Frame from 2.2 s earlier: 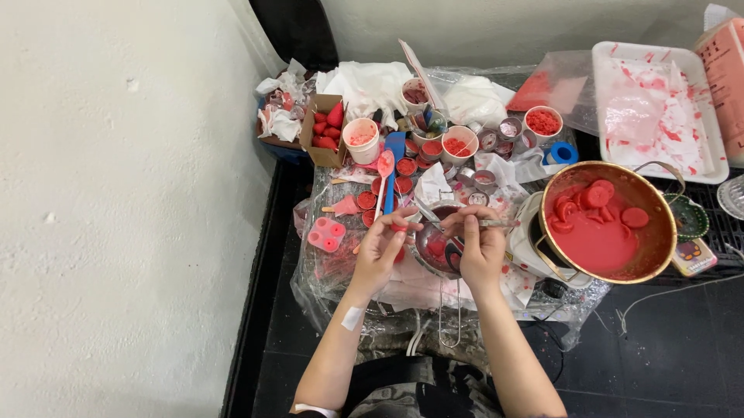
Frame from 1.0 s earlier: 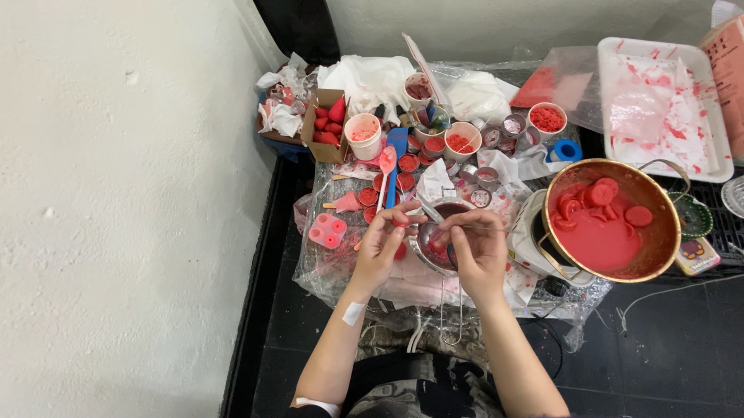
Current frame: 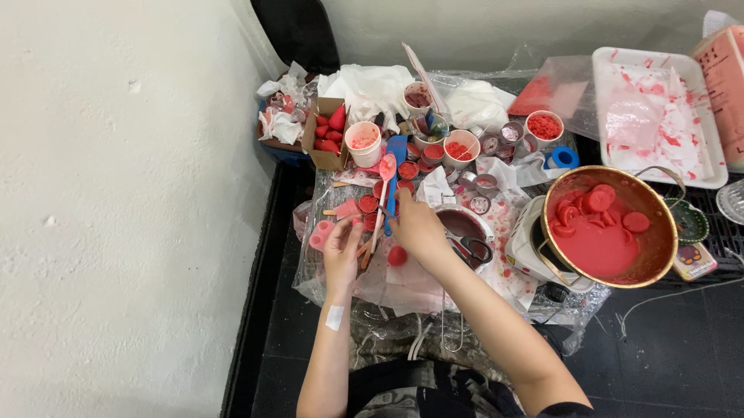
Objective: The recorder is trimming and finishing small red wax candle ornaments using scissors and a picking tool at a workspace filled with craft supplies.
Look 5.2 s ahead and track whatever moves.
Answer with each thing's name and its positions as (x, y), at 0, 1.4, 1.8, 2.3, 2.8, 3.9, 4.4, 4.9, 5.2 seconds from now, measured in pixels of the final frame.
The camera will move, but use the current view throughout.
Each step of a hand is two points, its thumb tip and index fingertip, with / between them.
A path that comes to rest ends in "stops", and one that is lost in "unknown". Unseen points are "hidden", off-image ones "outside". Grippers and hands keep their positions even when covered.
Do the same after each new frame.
red wax strawberry: hidden (346, 198) (341, 194) (340, 195) (337, 197) (417, 237) (424, 234) stops
white cup of peach wax shavings: (364, 142) (364, 142) (360, 136) (399, 117) (401, 125) stops
thin white wick: hidden hidden hidden hidden (354, 150) (454, 248) (458, 245) (455, 242) (449, 239)
left hand: (358, 225)/(359, 216) (345, 198)/(347, 189) (339, 194)/(339, 186) (338, 195)/(339, 189) (339, 196)/(342, 189) (417, 242)/(416, 230) (423, 239)/(423, 226) stops
right hand: (392, 219)/(399, 195) (442, 135)/(449, 133) (353, 148)/(352, 98) (362, 135)/(362, 128) (368, 162)/(375, 158) (436, 248)/(432, 240) (440, 242)/(447, 241) (443, 244)/(452, 241) (442, 242)/(458, 244)

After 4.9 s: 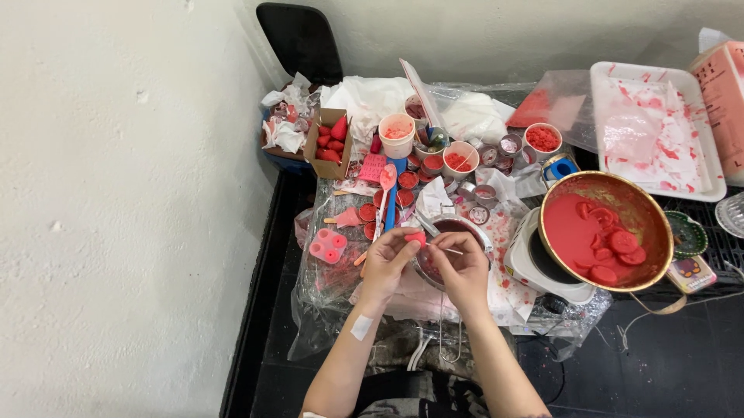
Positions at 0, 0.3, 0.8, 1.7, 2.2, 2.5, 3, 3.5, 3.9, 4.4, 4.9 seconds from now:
red wax strawberry: (415, 239) (418, 240) (415, 238) (415, 238) (411, 235) (404, 233) (409, 239) (408, 239) (403, 233) (396, 228) (412, 236)
thin white wick: (445, 248) (440, 245) (439, 245) (431, 243) (432, 239) (447, 229) (441, 216) (453, 228) (452, 227) (409, 243) (413, 244)
left hand: (416, 244)/(416, 232) (419, 246)/(418, 231) (417, 245)/(415, 231) (417, 246)/(415, 229) (413, 242)/(414, 229) (410, 240)/(408, 224) (416, 246)/(415, 229) (416, 247)/(415, 229) (409, 241)/(407, 224) (395, 236)/(396, 220) (411, 243)/(411, 227)
right hand: (433, 250)/(442, 247) (433, 248)/(448, 251) (432, 248)/(432, 241) (431, 247)/(430, 245) (438, 245)/(438, 242) (458, 233)/(450, 245) (428, 227)/(440, 237) (426, 234)/(445, 237) (439, 230)/(439, 253) (406, 252)/(414, 267) (410, 251)/(416, 263)

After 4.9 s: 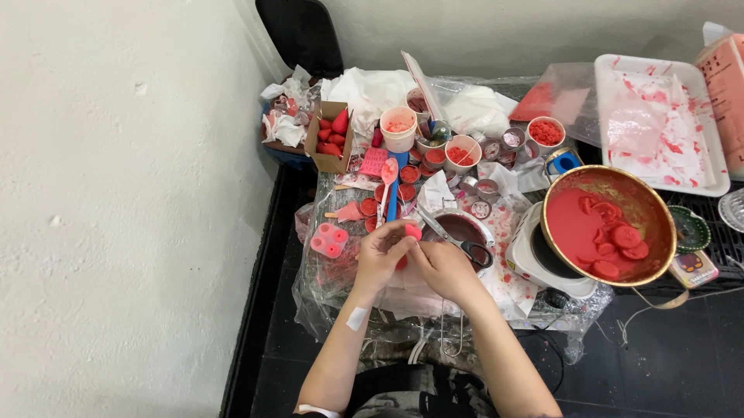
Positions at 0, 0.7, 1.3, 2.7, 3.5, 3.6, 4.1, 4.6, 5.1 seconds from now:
red wax strawberry: (413, 232) (412, 231) (413, 228) (413, 231) (413, 230) (414, 231) (406, 227) (361, 189) (306, 144)
thin white wick: (414, 240) (419, 241) (421, 237) hidden (400, 222) (400, 222) (394, 220) (395, 208) (384, 197)
left hand: (412, 240)/(412, 223) (415, 240)/(413, 223) (412, 235)/(415, 221) (411, 238)/(411, 222) (410, 237)/(416, 220) (410, 236)/(417, 220) (404, 232)/(405, 219) (365, 197)/(363, 183) (314, 149)/(305, 135)
right hand: (411, 247)/(417, 259) (421, 239)/(420, 238) (423, 236)/(425, 233) (424, 239)/(423, 236) (428, 236)/(428, 226) (427, 237)/(429, 226) (418, 239)/(417, 233) (419, 223)/(419, 224) (403, 208)/(405, 207)

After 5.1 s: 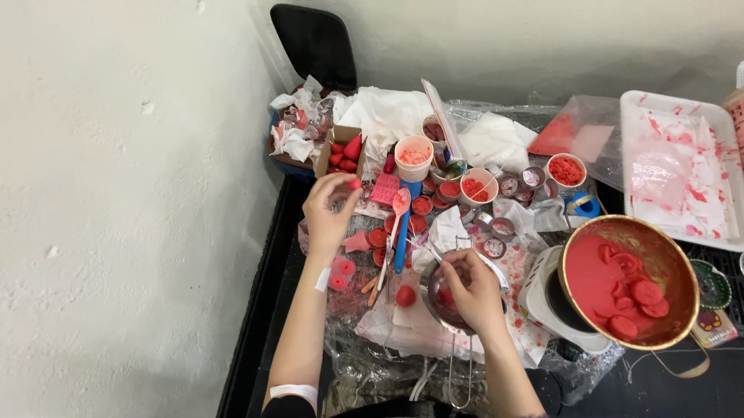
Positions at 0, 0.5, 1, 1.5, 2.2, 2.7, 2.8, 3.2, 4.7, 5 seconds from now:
red wax strawberry: (353, 185) (341, 173) hidden hidden hidden hidden hidden hidden hidden hidden
red wax strawberry: hidden hidden hidden hidden (496, 306) (494, 294) (495, 295) (504, 293) (358, 283) (406, 286)
black-handled scissors: (438, 258) (438, 258) (438, 258) (438, 258) hidden hidden hidden hidden (491, 309) (496, 310)
pink four-cavity silicone mold: (341, 274) (341, 274) (359, 264) (395, 275) (484, 313) (486, 306) (488, 307) (496, 306) (384, 303) (384, 303)
thin white wick: (425, 250) (417, 226) hidden hidden hidden hidden hidden hidden hidden hidden
left hand: (361, 190)/(354, 175) (344, 178)/(330, 160) (372, 279)/(348, 235) (424, 292)/(393, 258) (489, 310)/(488, 312) (486, 297)/(484, 304) (489, 299)/(485, 306) (497, 300)/(491, 304) (367, 285)/(357, 274) (415, 296)/(408, 281)
right hand: (445, 266)/(446, 263) (434, 238)/(442, 236) (418, 195)/(421, 185) (419, 291)/(414, 270) (509, 307)/(502, 308) (509, 288)/(502, 290) (511, 288)/(504, 291) (519, 283)/(511, 287) (501, 342)/(516, 322) (505, 342)/(521, 316)

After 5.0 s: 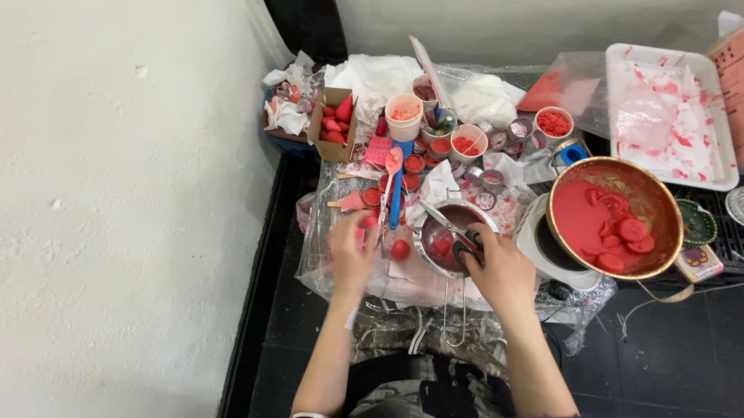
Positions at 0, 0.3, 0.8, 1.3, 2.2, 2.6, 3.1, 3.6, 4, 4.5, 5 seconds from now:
red wax strawberry: (369, 222) (439, 232) (444, 225) (442, 222) (446, 225) stops
black-handled scissors: (456, 231) (485, 261) (478, 267) (477, 269) (479, 270) (476, 273) stops
left hand: (378, 229)/(370, 217) (441, 240)/(434, 216) (447, 237)/(447, 217) (444, 236)/(443, 212) (445, 236)/(445, 215) (447, 237)/(446, 215) (447, 239)/(437, 211) (442, 235)/(443, 219) (443, 236)/(442, 221) (445, 237)/(438, 219) (443, 241)/(435, 221)
right hand: (464, 256)/(476, 229) (486, 291)/(506, 258) (485, 292)/(486, 266) (486, 294)/(488, 268) (480, 296)/(486, 275) (479, 299)/(487, 275) stops

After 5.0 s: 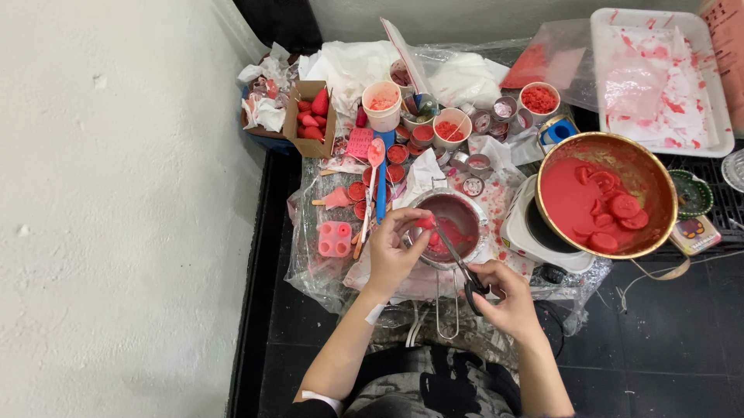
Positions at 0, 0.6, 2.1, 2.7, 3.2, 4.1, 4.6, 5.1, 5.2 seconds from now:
black-handled scissors: (464, 267) (466, 266) (468, 263) (467, 262) (466, 264) (469, 256) (465, 254) (471, 239) (471, 239)
left hand: (428, 234)/(418, 214) (426, 231)/(417, 211) (428, 232)/(428, 213) (428, 232)/(425, 209) (412, 215)/(429, 219) (411, 208)/(427, 205) (410, 208)/(431, 217) (408, 221)/(419, 206) (408, 220)/(420, 206)
right hand: (471, 293)/(472, 268) (470, 293)/(475, 268) (472, 290)/(479, 264) (472, 287)/(478, 262) (477, 290)/(480, 264) (473, 278)/(476, 254) (476, 277)/(476, 251) (482, 266)/(481, 239) (484, 269)/(484, 238)

